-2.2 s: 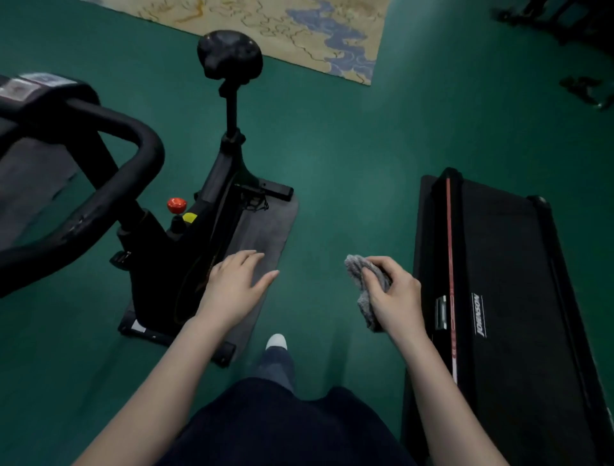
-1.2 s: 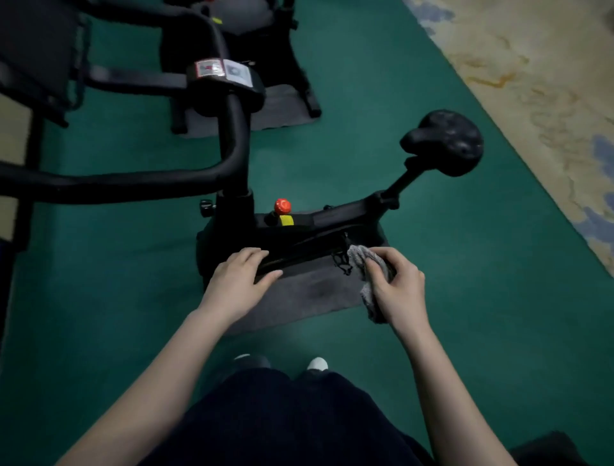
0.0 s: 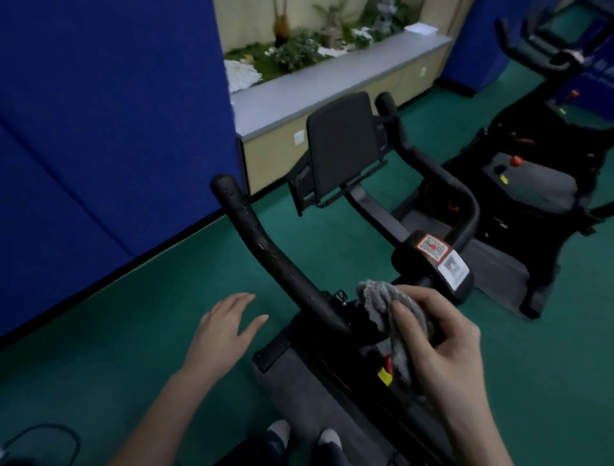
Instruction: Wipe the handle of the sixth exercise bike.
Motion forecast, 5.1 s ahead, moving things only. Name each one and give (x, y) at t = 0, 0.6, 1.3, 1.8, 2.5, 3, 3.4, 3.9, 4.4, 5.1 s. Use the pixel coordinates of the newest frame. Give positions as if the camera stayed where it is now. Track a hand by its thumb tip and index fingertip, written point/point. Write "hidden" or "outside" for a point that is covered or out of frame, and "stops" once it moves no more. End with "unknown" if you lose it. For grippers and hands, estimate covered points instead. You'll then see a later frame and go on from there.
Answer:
gray cleaning cloth: (390, 319) (261, 203) (235, 188) (225, 186) (212, 206) (208, 236) (209, 224) (216, 223) (230, 244) (238, 257)
left hand: (265, 313)/(254, 290) (236, 223)/(219, 202) (247, 228)/(219, 199) (244, 242)/(218, 202) (256, 236)/(241, 226) (259, 241)/(248, 234) (257, 243)/(246, 234) (258, 245)/(246, 236) (270, 239)/(254, 242) (267, 247)/(256, 242)
right hand: (390, 304)/(385, 304) (260, 191)/(248, 186) (237, 171)/(224, 173) (233, 192)/(224, 176) (219, 200)/(207, 199) (208, 233)/(199, 236) (214, 225)/(209, 228) (232, 218)/(223, 220) (225, 230)/(227, 233) (234, 245)/(238, 249)

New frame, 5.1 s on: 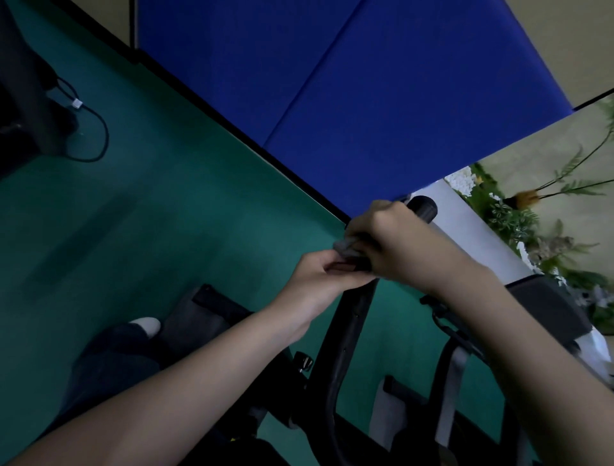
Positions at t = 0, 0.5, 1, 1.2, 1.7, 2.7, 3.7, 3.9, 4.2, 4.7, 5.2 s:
gray cleaning cloth: (349, 249) (453, 201) (425, 217) (400, 250) (370, 282) (361, 288) (355, 333) (367, 310) (365, 322) (348, 353) (353, 357)
left hand: (372, 277)/(371, 262) (382, 261)/(385, 238) (379, 263)/(386, 241) (377, 262)/(389, 240) (378, 262)/(385, 241) (372, 247)/(379, 236) (401, 264)/(385, 263) stops
right hand: (361, 240)/(358, 246) (473, 202)/(466, 197) (442, 214)/(430, 199) (418, 235)/(406, 221) (390, 261)/(370, 247) (361, 288)/(364, 270) (378, 308)/(363, 329) (381, 283)/(367, 304) (374, 290)/(364, 295) (366, 338)/(365, 327) (363, 360)/(363, 364)

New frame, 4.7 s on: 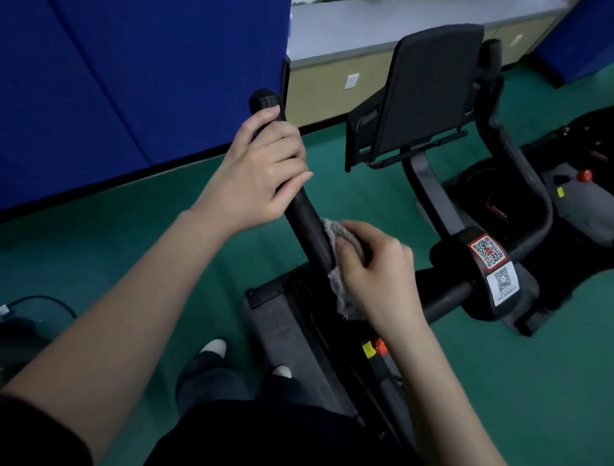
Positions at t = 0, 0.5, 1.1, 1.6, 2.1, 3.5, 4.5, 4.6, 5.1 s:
gray cleaning cloth: (342, 262) (344, 265) (326, 244) (326, 254) (260, 275) (290, 285) (351, 313) (351, 313) (374, 327)
left hand: (305, 162)/(296, 169) (304, 163)/(297, 173) (304, 162)/(295, 175) (301, 167)/(295, 173) (302, 165)/(296, 173) (320, 247)/(332, 230) (321, 245)/(332, 234) (322, 245)/(333, 233) (344, 263)/(341, 246)
right hand: (341, 240)/(334, 233) (351, 261)/(355, 260) (323, 250)/(335, 242) (319, 257)/(330, 251) (275, 282)/(280, 277) (314, 284)/(320, 285) (347, 310)/(359, 308) (348, 310)/(360, 310) (380, 330)/(385, 324)

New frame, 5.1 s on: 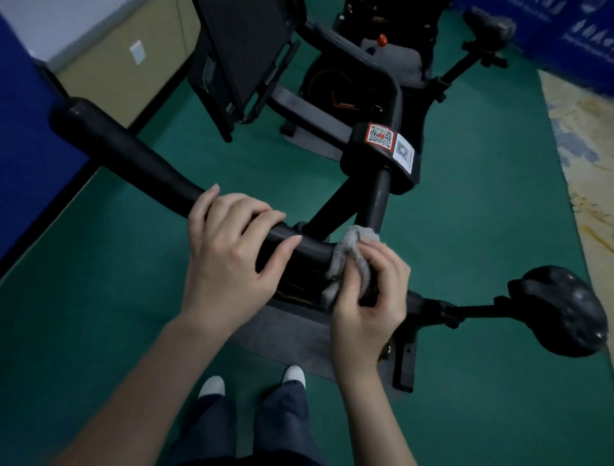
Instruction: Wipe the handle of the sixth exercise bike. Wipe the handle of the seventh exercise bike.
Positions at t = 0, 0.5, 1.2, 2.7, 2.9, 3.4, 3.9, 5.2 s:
gray cleaning cloth: (350, 258) (383, 209) (357, 216) (351, 205) (382, 186) (396, 204) (359, 255) (382, 337)
left hand: (291, 228)/(275, 215) (291, 219)/(273, 220) (291, 219)/(275, 222) (284, 228)/(269, 217) (286, 231)/(269, 217) (286, 229)/(268, 217) (286, 227)/(268, 216) (315, 296)/(306, 262)
right hand: (356, 257)/(356, 249) (387, 206)/(384, 198) (355, 205)/(351, 209) (353, 186)/(352, 189) (397, 173)/(391, 175) (403, 196)/(400, 192) (374, 232)/(369, 231) (394, 321)/(387, 314)

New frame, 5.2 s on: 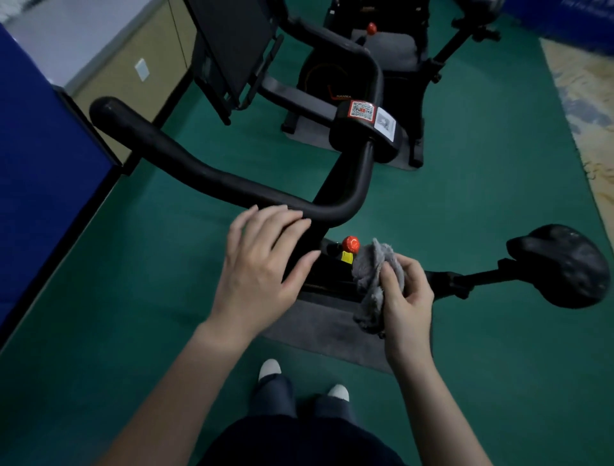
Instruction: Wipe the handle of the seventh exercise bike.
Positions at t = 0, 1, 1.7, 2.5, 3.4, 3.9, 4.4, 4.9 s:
gray cleaning cloth: (375, 281) outside outside outside outside outside (608, 229) (546, 256)
left hand: (311, 244)/(302, 219) (573, 402)/(533, 364) (592, 385)/(567, 357) (575, 303)/(545, 286) outside outside/(567, 280) outside/(561, 285) outside/(571, 292)
right hand: (384, 265)/(379, 261) outside outside outside outside outside (606, 228)/(604, 228) (550, 257)/(549, 262)

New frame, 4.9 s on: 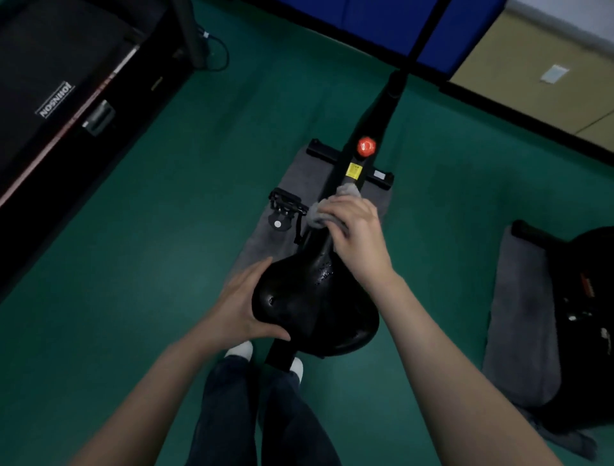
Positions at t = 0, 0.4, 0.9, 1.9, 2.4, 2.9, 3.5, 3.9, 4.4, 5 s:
gray cleaning cloth: (329, 208) (321, 232) (342, 207) (362, 274) (372, 292) (376, 302) (362, 304) (345, 283) (314, 278) (305, 280)
left hand: (293, 336)/(273, 254) (291, 334)/(277, 255) (314, 269)/(311, 237) (287, 269)/(297, 256) (280, 271)/(295, 257) (283, 270)/(294, 257) (279, 267)/(293, 257) (273, 269)/(290, 257) (268, 270)/(288, 254) (261, 345)/(271, 257)
right hand: (326, 221)/(319, 213) (327, 246)/(315, 237) (349, 209)/(342, 199) (355, 278)/(356, 266) (359, 280)/(353, 276) (374, 310)/(375, 296) (358, 315)/(361, 299) (343, 292)/(342, 277) (314, 291)/(310, 271) (306, 297)/(298, 278)

